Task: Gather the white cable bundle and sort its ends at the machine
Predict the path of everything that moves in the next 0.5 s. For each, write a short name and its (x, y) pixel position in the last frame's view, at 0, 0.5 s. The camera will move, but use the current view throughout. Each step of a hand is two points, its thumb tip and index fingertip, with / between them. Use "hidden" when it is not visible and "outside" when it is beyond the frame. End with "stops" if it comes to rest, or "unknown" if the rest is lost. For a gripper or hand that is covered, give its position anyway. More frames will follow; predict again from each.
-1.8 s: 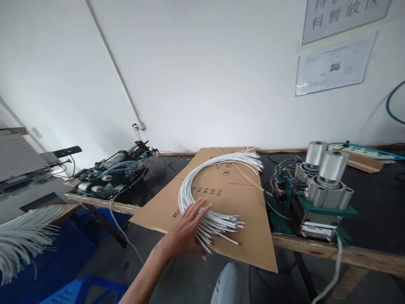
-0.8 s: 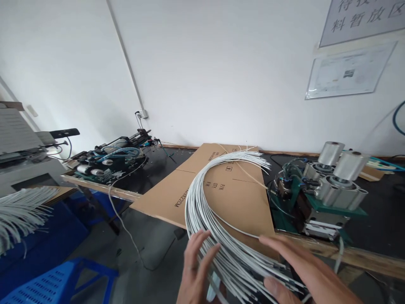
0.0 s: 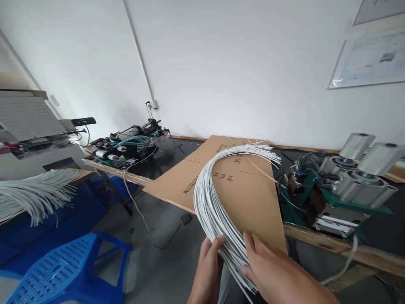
left hand: (222, 237)/(222, 234) (220, 238)/(221, 253)
right hand: (251, 259)/(241, 236) (243, 250)/(243, 236)

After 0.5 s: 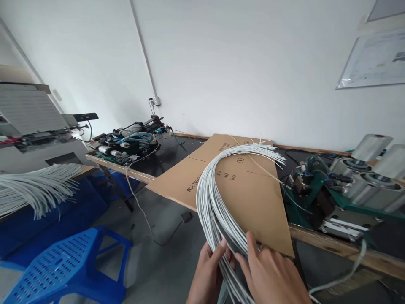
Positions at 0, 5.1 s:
white cable bundle: (207, 194) (282, 208)
left hand: (226, 237)/(226, 252) (339, 297)/(355, 293)
right hand: (248, 250)/(248, 236) outside

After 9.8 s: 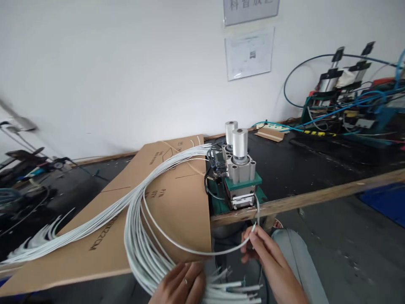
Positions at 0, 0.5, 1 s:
white cable bundle: (135, 228) (141, 221) (147, 215)
single white cable: (166, 236) (162, 207) (158, 214)
right hand: (253, 228)/(244, 243) (255, 234)/(246, 253) (256, 224)/(245, 235)

